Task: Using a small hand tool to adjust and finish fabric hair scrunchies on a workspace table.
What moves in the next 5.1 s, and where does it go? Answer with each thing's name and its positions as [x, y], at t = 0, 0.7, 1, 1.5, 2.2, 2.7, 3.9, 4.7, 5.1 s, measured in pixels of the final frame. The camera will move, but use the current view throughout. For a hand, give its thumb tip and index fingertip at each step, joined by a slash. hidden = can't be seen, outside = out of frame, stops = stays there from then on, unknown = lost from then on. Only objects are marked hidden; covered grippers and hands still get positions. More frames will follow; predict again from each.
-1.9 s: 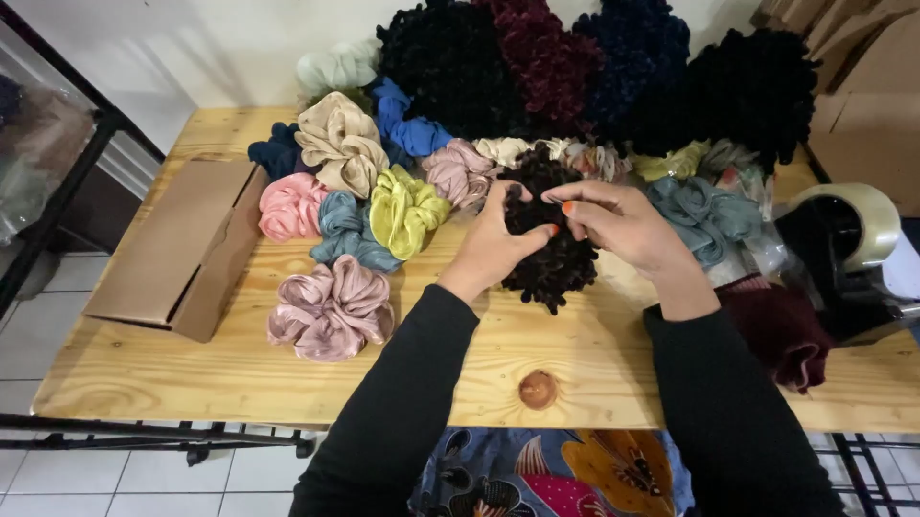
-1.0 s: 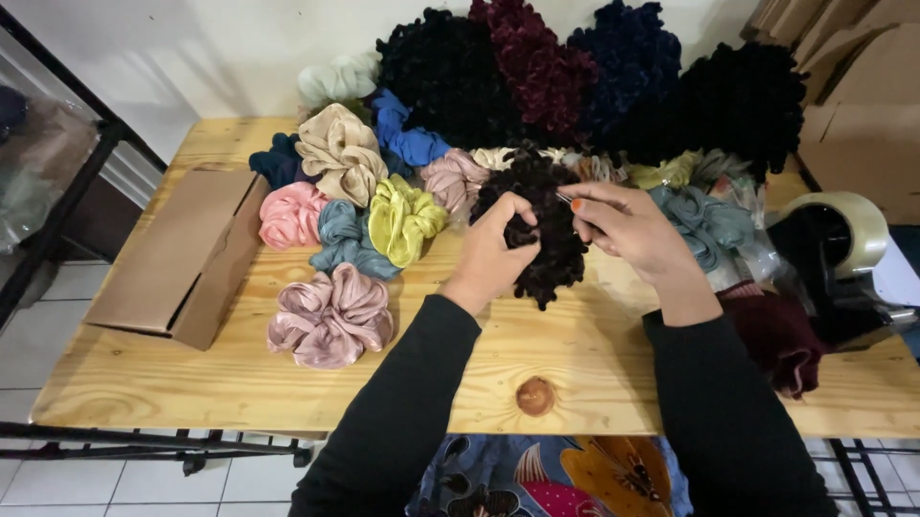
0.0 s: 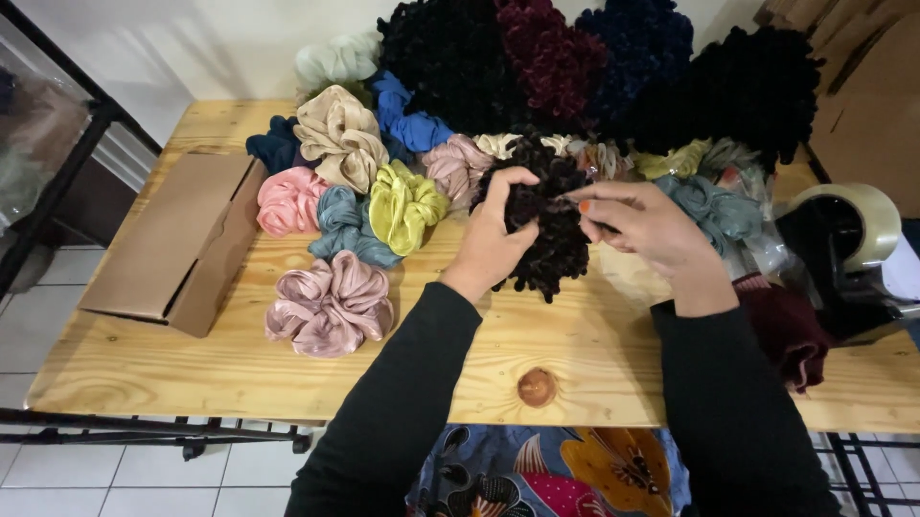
small white-handled seam ripper: [578, 203] [564, 209] [577, 202] [568, 208] [577, 199] [565, 208] [572, 201] [600, 185] [581, 199]
left hand: [538, 217]/[536, 172] [537, 231]/[549, 222] [543, 215]/[543, 211] [549, 213]/[521, 162] [549, 228]/[551, 213] [526, 189]/[511, 177] [535, 214]/[540, 197] [537, 216]/[541, 193] [541, 221]/[547, 214]
right hand: [584, 205]/[561, 199] [572, 209]/[552, 198] [590, 202]/[571, 195] [576, 211]/[559, 191] [586, 200]/[575, 191] [570, 210]/[556, 193] [584, 202]/[559, 182] [606, 188]/[582, 174] [591, 200]/[566, 188]

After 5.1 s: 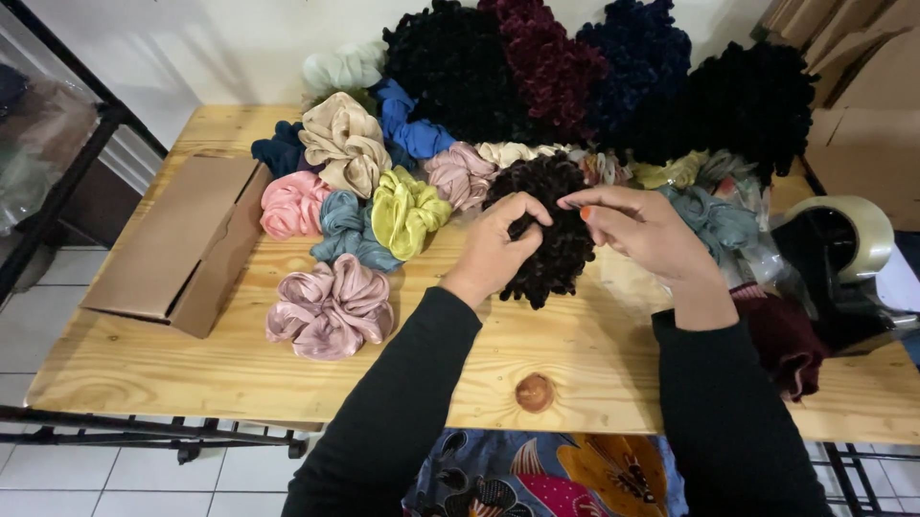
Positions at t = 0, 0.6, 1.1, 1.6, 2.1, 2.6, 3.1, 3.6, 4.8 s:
dark brown ruffled scrunchie: [549, 233] [550, 229] [541, 237] [543, 215] [547, 217] [550, 223] [543, 229] [547, 224] [551, 221]
small white-handled seam ripper: [581, 207] [584, 207] [565, 214] [580, 202] [579, 207] [587, 195] [559, 233] [592, 204] [589, 193]
left hand: [541, 228]/[548, 221] [537, 225]/[544, 216] [539, 209]/[522, 221] [550, 226]/[524, 192] [546, 224]/[523, 173] [539, 225]/[549, 210] [534, 198]/[520, 179] [537, 218]/[514, 173] [538, 225]/[543, 166]
right hand: [591, 208]/[567, 196] [592, 211]/[578, 203] [573, 215]/[551, 197] [593, 204]/[571, 188] [586, 208]/[568, 198] [598, 201]/[580, 180] [571, 236]/[550, 215] [599, 209]/[574, 190] [600, 200]/[582, 178]

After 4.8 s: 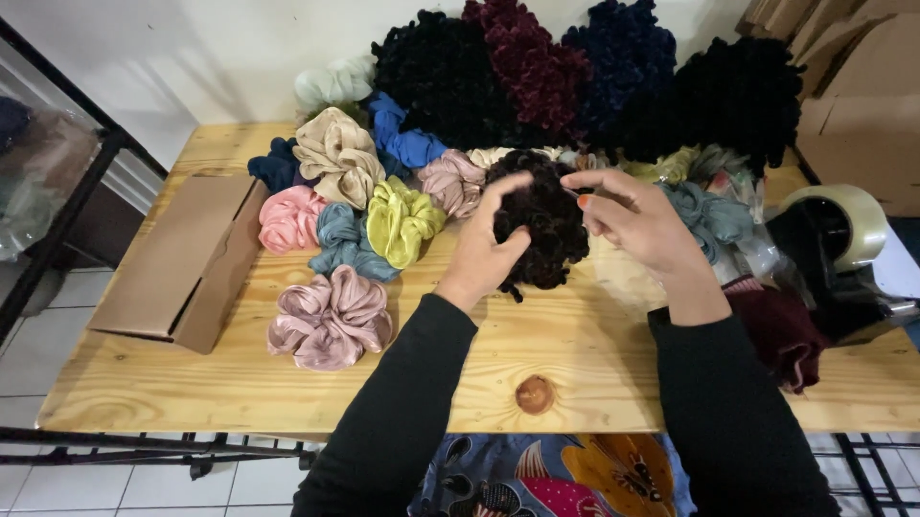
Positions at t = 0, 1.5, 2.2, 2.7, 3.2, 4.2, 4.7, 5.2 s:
small white-handled seam ripper: [576, 195] [574, 206] [565, 212] [577, 201] [552, 224] [575, 200] [566, 209] [565, 221]
left hand: [528, 229]/[530, 171] [526, 222]/[515, 171] [521, 230]/[533, 211] [521, 229]/[531, 210] [520, 206]/[524, 223] [533, 222]/[517, 182] [522, 225]/[526, 194] [527, 230]/[530, 220]
right hand: [587, 202]/[569, 180] [583, 209]/[566, 200] [574, 213]/[550, 198] [586, 206]/[570, 191] [559, 223]/[540, 204] [585, 201]/[566, 190] [576, 212]/[557, 194] [570, 221]/[554, 212]

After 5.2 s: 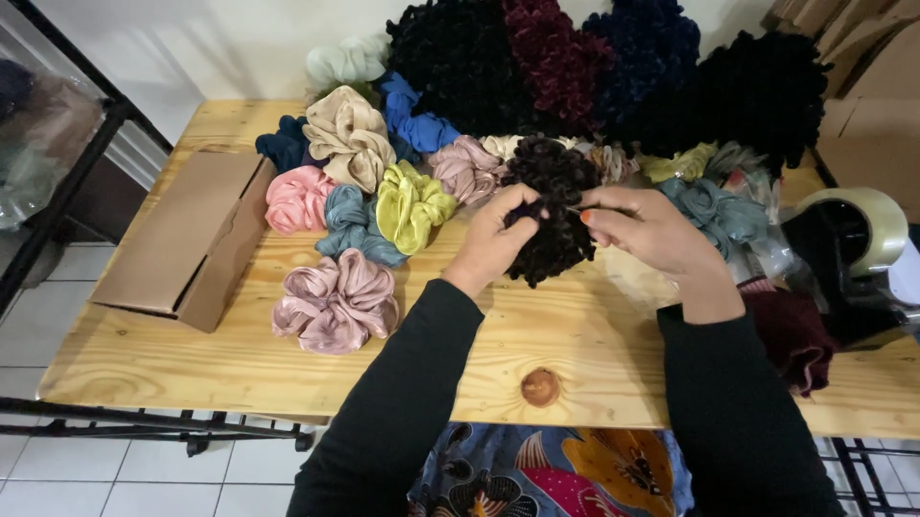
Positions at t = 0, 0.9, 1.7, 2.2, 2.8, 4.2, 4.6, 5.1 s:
small white-handled seam ripper: [581, 213] [590, 196] [581, 208] [590, 193] [593, 202] [590, 175] [570, 215] [581, 192]
left hand: [540, 220]/[544, 210] [558, 234]/[541, 231] [550, 233]/[535, 228] [541, 227]/[535, 188] [533, 222]/[528, 169] [537, 204]/[515, 183] [538, 190]/[511, 182] [533, 200]/[515, 175]
right hand: [586, 213]/[570, 203] [600, 199]/[581, 183] [590, 209]/[573, 199] [601, 198]/[578, 179] [602, 205]/[585, 194] [592, 189]/[567, 167] [579, 216]/[547, 194] [591, 199]/[566, 184]

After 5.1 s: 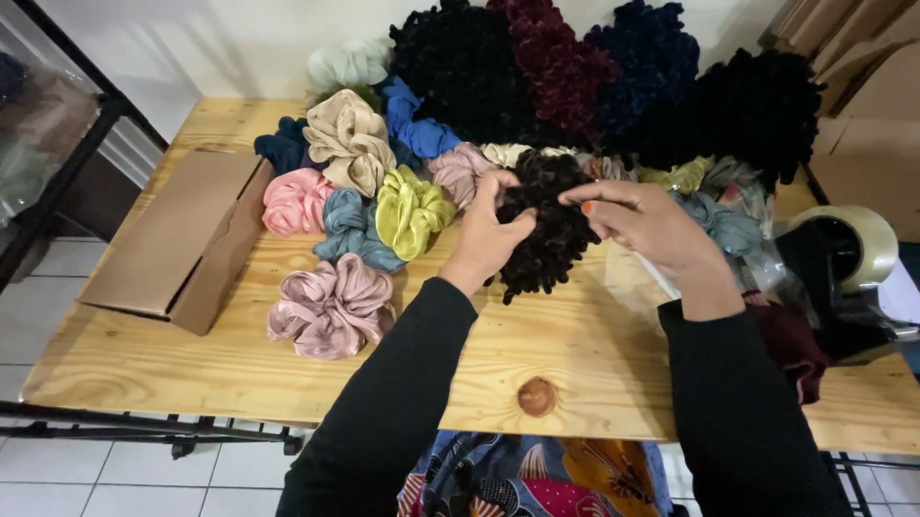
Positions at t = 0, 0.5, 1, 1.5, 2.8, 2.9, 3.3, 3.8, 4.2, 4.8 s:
left hand: [533, 210]/[516, 185] [541, 219]/[542, 205] [532, 211]/[514, 181] [533, 224]/[531, 197] [532, 214]/[508, 185] [530, 219]/[513, 167] [538, 233]/[549, 214] [534, 224]/[539, 209] [538, 245]/[553, 233] [553, 218]/[530, 225]

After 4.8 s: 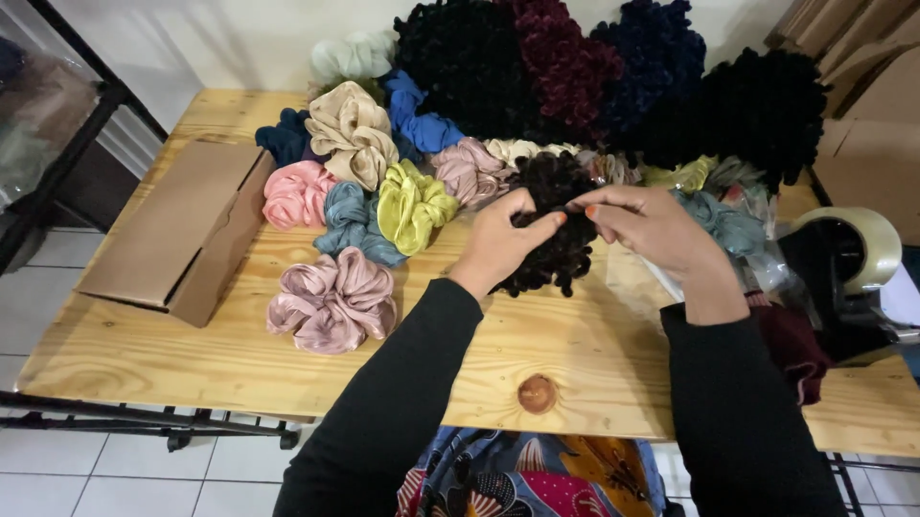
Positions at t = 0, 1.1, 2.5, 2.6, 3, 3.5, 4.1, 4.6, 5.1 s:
small white-handled seam ripper: [585, 208] [580, 210] [581, 202] [573, 214] [562, 241] [576, 235] [582, 209] [589, 205] [570, 221]
left hand: [558, 214]/[535, 220] [546, 212]/[527, 204] [549, 210]/[529, 193] [548, 210]/[529, 191] [542, 198]/[520, 192] [547, 218]/[524, 172] [548, 226]/[529, 163] [532, 222]/[517, 151] [536, 187]/[533, 169]
right hand: [592, 210]/[574, 202] [590, 210]/[573, 202] [591, 206]/[568, 179] [584, 217]/[562, 195] [574, 245]/[551, 220] [590, 236]/[559, 221] [592, 216]/[569, 199] [599, 209]/[577, 195] [579, 223]/[555, 204]

